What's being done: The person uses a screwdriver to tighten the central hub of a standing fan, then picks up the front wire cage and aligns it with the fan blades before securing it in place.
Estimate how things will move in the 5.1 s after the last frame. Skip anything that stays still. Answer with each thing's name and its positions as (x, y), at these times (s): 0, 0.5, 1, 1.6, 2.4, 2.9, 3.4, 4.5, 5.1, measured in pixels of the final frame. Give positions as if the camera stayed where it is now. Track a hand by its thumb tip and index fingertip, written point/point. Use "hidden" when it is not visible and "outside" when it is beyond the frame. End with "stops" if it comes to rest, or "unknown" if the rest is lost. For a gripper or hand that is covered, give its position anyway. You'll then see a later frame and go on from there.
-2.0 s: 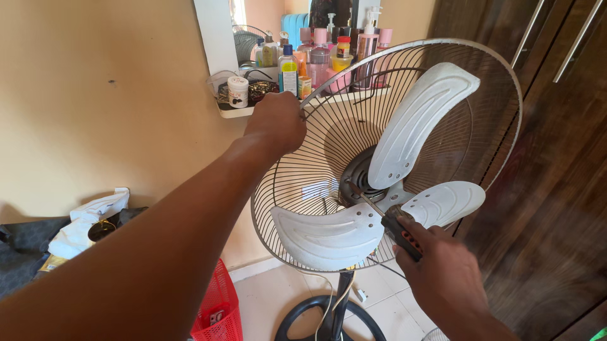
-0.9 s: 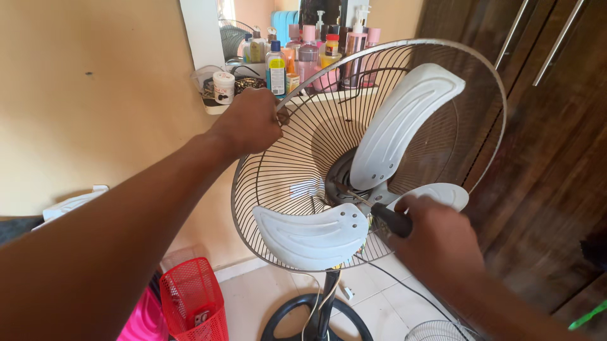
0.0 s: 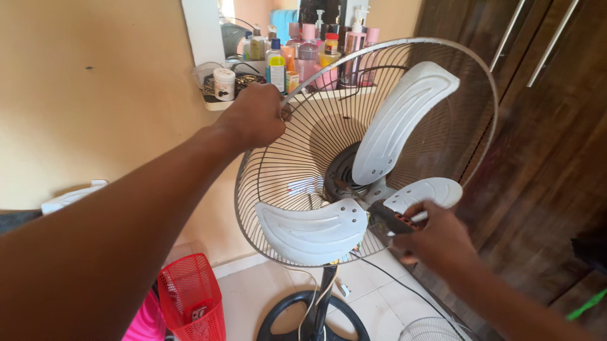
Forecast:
black-handled screwdriver: (377, 209) (374, 212) (380, 212) (375, 216) (379, 204) (372, 205) (373, 220) (379, 309) (376, 298)
left hand: (282, 119)/(278, 117) (281, 121)/(286, 114) (284, 120)/(291, 113) (282, 123)/(286, 108) (286, 123)/(287, 112) (285, 121)/(285, 106) (278, 133)/(285, 93) (379, 313)/(379, 315) (374, 312)/(372, 308)
right hand: (401, 212)/(409, 224) (390, 209)/(372, 232) (386, 220)/(398, 242) (379, 229)/(397, 237) (382, 205)/(404, 216) (376, 220)/(399, 218) (388, 199)/(371, 228) (380, 337)/(372, 329) (376, 320)/(374, 304)

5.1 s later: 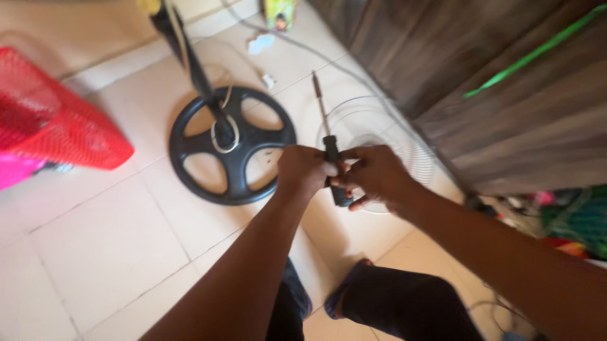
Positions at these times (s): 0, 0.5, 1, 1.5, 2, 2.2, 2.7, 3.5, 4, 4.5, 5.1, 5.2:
black-handled screwdriver: (330, 145) (334, 142) (338, 203) (330, 238) (330, 296) (330, 296) (330, 296) (330, 296) hidden hidden hidden hidden
round wire front fan cage: (374, 150) (374, 150) (374, 150) (374, 150) (426, 159) (435, 152) (395, 145) (390, 279) hidden hidden hidden hidden
left hand: (334, 172)/(332, 167) (339, 161)/(332, 159) (344, 222)/(334, 222) (333, 254)/(326, 256) (311, 221)/(308, 217) (315, 217)/(308, 206) (283, 174)/(275, 135) outside/(72, 309) unknown
right hand: (334, 182)/(335, 160) (337, 175)/(339, 156) (344, 238)/(344, 219) (348, 262)/(344, 239) (403, 223)/(398, 218) (414, 218)/(407, 211) (431, 186)/(435, 182) outside unknown

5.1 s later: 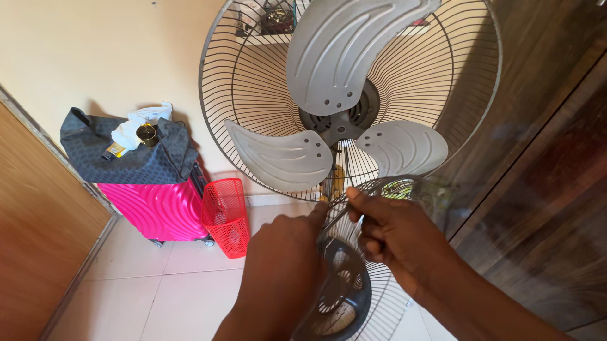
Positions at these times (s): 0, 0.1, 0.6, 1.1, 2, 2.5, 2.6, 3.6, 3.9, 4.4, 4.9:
round wire front fan cage: (343, 286) (346, 284) (388, 311) (393, 325) (367, 318) (371, 309) (366, 304) (329, 309) (329, 305) (354, 262) (337, 289)
left hand: (311, 248)/(325, 195) (310, 243)/(329, 193) (319, 251)/(338, 201) (324, 254)/(345, 212) (325, 227)/(343, 191) (307, 218)/(331, 182) (284, 217)/(312, 183) (187, 228)/(204, 194) (155, 237)/(176, 203) (300, 171)/(266, 64) (279, 162)/(257, 171)
right hand: (356, 190)/(360, 222) (366, 182)/(364, 215) (384, 168)/(372, 205) (395, 182)/(389, 214) (386, 177)/(380, 177) (443, 137)/(432, 121) (473, 153)/(471, 140) (469, 181)/(475, 150) (462, 183)/(462, 179) (360, 154)/(360, 139) (476, 176)/(491, 105)

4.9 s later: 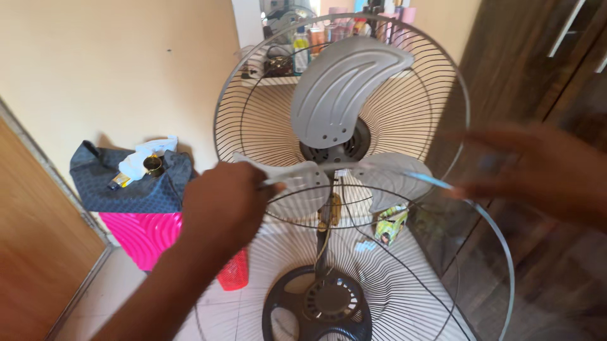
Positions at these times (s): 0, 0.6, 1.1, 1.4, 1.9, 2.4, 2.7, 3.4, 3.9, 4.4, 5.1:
round wire front fan cage: (332, 298) (328, 300) (353, 304) (326, 317) (322, 276) (304, 308) (308, 324) (277, 280) (288, 256) (321, 259) (336, 272)
left hand: (281, 186)/(261, 195) (217, 206)/(195, 231) (222, 221)/(212, 242) (185, 258)/(184, 267) (248, 218)/(232, 169) (211, 212)/(211, 222) (194, 243)/(182, 195) (227, 121)/(219, 130) (121, 161)/(111, 128) (275, 117)/(262, 113) (252, 154)/(241, 132)
right hand: (441, 196)/(448, 139) (425, 153)/(416, 156) (416, 151)/(418, 129) (424, 191)/(423, 183) (308, 203)/(298, 198) (397, 193)/(399, 167) (369, 192)/(371, 182) (372, 164)/(372, 117) (349, 97)/(359, 82) (328, 104)/(321, 35) (361, 113)/(360, 98)

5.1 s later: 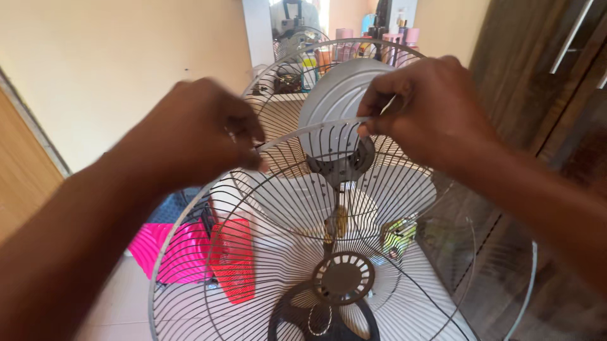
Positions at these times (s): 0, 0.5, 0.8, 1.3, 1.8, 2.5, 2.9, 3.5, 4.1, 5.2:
round wire front fan cage: (343, 278) (337, 275) (326, 271) (326, 268) (329, 277) (325, 269) (332, 266) (305, 265) (370, 268) (333, 268)
left hand: (266, 162)/(256, 143) (277, 132)/(265, 137) (228, 106)/(228, 109) (212, 120)/(217, 118) (353, 141)/(340, 121) (305, 114)/(321, 109) (275, 116)/(300, 106) (228, 127)/(236, 112) (342, 143)/(324, 129) (239, 155)/(236, 146)
right hand: (368, 126)/(368, 112) (376, 124)/(377, 112) (366, 115)/(372, 102) (362, 121)/(367, 106) (367, 120)/(366, 107) (506, 182)/(497, 171) (487, 99)/(474, 89) (434, 149)/(437, 144) (375, 103)/(372, 84) (462, 188)/(488, 145)

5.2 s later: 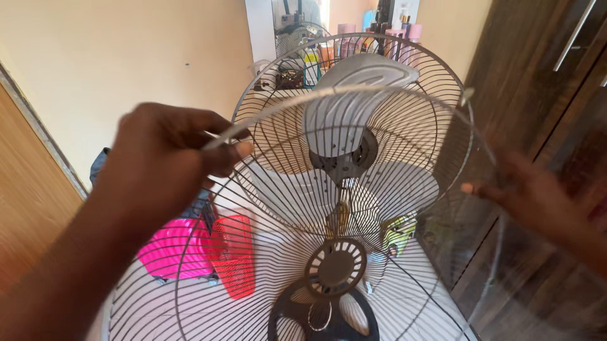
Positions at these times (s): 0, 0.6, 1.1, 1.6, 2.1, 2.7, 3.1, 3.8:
round wire front fan cage: (336, 267) (397, 268) (396, 275) (406, 276) (379, 279) (362, 270) (357, 263) (367, 277)
left hand: (240, 153)/(237, 145) (371, 153)/(355, 127) (283, 152)/(284, 163) (376, 125)/(374, 114) (337, 86)/(334, 91) (314, 106)/(317, 91) (290, 91)/(297, 88) (384, 142)/(378, 109)
right hand: (464, 187)/(489, 144) (397, 129)/(399, 112) (535, 127)/(530, 106) (425, 131)/(435, 119) (415, 120)/(433, 121) (398, 118)/(406, 107) (389, 122)/(401, 113) (401, 129)/(418, 119)

